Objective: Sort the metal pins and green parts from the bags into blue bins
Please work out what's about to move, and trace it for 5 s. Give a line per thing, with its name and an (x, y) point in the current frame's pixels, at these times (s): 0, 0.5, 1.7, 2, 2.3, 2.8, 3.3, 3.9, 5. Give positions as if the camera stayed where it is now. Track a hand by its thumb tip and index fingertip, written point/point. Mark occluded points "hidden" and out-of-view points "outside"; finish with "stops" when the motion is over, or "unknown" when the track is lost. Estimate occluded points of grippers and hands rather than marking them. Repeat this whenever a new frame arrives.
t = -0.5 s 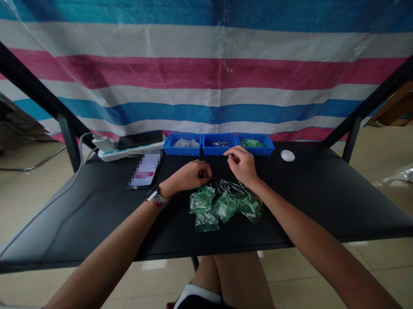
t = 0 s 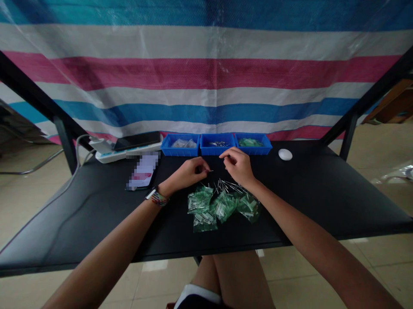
thin metal pin: (210, 170) (213, 164) (214, 161) (213, 162) (212, 162) (214, 161) (214, 163) hidden hidden
left hand: (206, 173)/(209, 172) (209, 166)/(208, 165) (209, 165)/(205, 165) (207, 161)/(206, 167) (206, 158)/(205, 169) (209, 163)/(206, 165) (210, 164)/(207, 164) (207, 166)/(209, 165) (204, 171)/(210, 171)
right hand: (227, 158)/(220, 160) (215, 166)/(214, 169) (219, 158)/(220, 160) (217, 161)/(221, 161) (217, 162)/(221, 162) (219, 159)/(221, 158) (217, 164)/(221, 163) (230, 151)/(226, 148) (213, 176)/(209, 178)

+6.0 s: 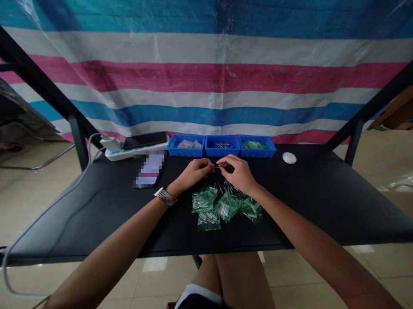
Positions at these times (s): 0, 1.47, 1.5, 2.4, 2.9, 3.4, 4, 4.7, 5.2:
thin metal pin: (217, 166) (219, 160) (218, 160) (228, 148) hidden hidden hidden hidden hidden
thin metal pin: hidden hidden hidden hidden (215, 184) (216, 182) (218, 166) stops
left hand: (214, 167)/(214, 172) (214, 164)/(212, 165) (214, 164)/(211, 165) (216, 175)/(214, 174) (206, 166)/(210, 157) (208, 166)/(211, 160) (214, 164)/(212, 171) (214, 165)/(211, 167) (211, 160)/(212, 169)
right hand: (222, 167)/(217, 166) (224, 161)/(225, 159) (224, 160)/(226, 159) (229, 150)/(231, 150) (219, 180)/(213, 183) (222, 180)/(219, 182) (221, 169)/(224, 168) (222, 161)/(224, 161) (220, 166)/(224, 164)

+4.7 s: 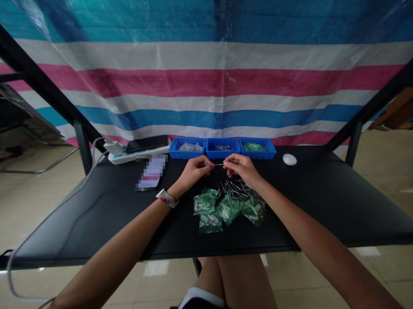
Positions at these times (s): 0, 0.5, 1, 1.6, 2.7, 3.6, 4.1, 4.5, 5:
small bag of green parts: (208, 197) (208, 197) (208, 197) (208, 197) (208, 191) (217, 162) (220, 165) stops
left hand: (215, 167)/(212, 169) (212, 162)/(213, 171) (216, 167)/(212, 168) (212, 165)/(214, 163) (208, 162)/(209, 162) (216, 165)/(211, 171) (213, 161)/(214, 172) (216, 163)/(213, 168) (218, 165)/(217, 165)
right hand: (223, 163)/(225, 164) (221, 168)/(225, 166) (223, 163)/(226, 162) (228, 156)/(231, 156) (212, 196)/(202, 185) (222, 163)/(225, 162) (226, 161)/(223, 164) (229, 157)/(227, 149) (222, 165)/(223, 162)

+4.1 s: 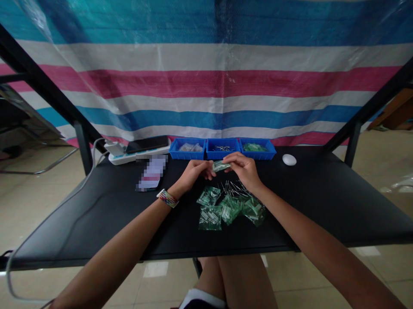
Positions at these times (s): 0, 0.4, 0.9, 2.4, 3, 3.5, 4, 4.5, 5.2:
small bag of green parts: (221, 166) (221, 164) (221, 165) (254, 147) stops
small bag of green parts: (208, 197) (208, 197) (208, 197) (208, 197) (207, 193) (221, 167) (218, 161) (218, 164) (222, 161)
left hand: (214, 161)/(214, 173) (216, 163)/(214, 168) (219, 165)/(217, 166) (207, 171)/(214, 167) (211, 168)/(216, 168) (220, 169)/(217, 170) (220, 168)/(216, 167) (218, 171)/(215, 169) (214, 161)/(210, 179)
right hand: (226, 162)/(223, 164) (229, 158)/(227, 149) (222, 165)/(223, 163) (221, 192)/(204, 192) (212, 189)/(210, 194) (225, 160)/(225, 165) (220, 169)/(223, 158) (219, 169)/(221, 164) (222, 166)/(224, 163)

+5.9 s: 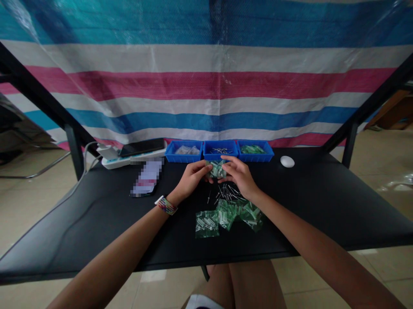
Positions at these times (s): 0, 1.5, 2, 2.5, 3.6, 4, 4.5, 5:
small bag of green parts: (217, 170) (249, 154) (249, 153) hidden (252, 150) stops
thin metal pin: hidden hidden hidden (220, 184) (216, 169) (217, 166) (219, 168) hidden
left hand: (214, 166)/(213, 174) (213, 167)/(213, 169) (217, 183)/(222, 182) (217, 182)/(216, 183) (211, 165)/(211, 175) (213, 168)/(211, 171) (214, 172)/(213, 172) (215, 192)/(215, 191)
right hand: (222, 166)/(220, 158) (244, 155)/(242, 150) (242, 155)/(242, 151) (241, 156)/(238, 152) (222, 171)/(223, 171) (222, 168)/(224, 165) (223, 169)/(227, 169) (233, 155)/(232, 149)

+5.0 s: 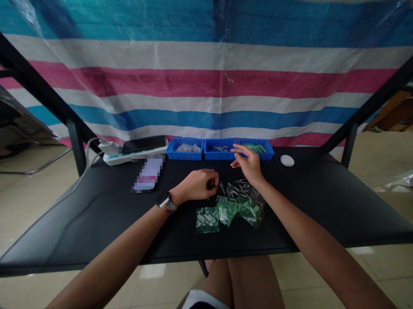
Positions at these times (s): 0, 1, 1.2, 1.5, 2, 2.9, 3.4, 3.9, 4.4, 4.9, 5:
thin metal pin: hidden (218, 167) (220, 169) (220, 169) (217, 167) (218, 165) (218, 165) (220, 166) (231, 151) (235, 163) (237, 164)
left hand: (215, 189)/(215, 188) (217, 168)/(215, 168) (218, 170)/(215, 169) (219, 170)/(217, 169) (214, 164)/(211, 172) (211, 162)/(213, 171) (214, 166)/(212, 167) (216, 169)/(214, 169) stops
right hand: (234, 153)/(233, 147) (223, 165)/(221, 166) (223, 164)/(221, 169) (220, 167)/(220, 171) (220, 167)/(221, 167) (222, 165)/(224, 165) (223, 164)/(224, 163) (224, 166)/(228, 166) (235, 152)/(237, 154) (240, 150)/(240, 151) (242, 153)/(240, 152)

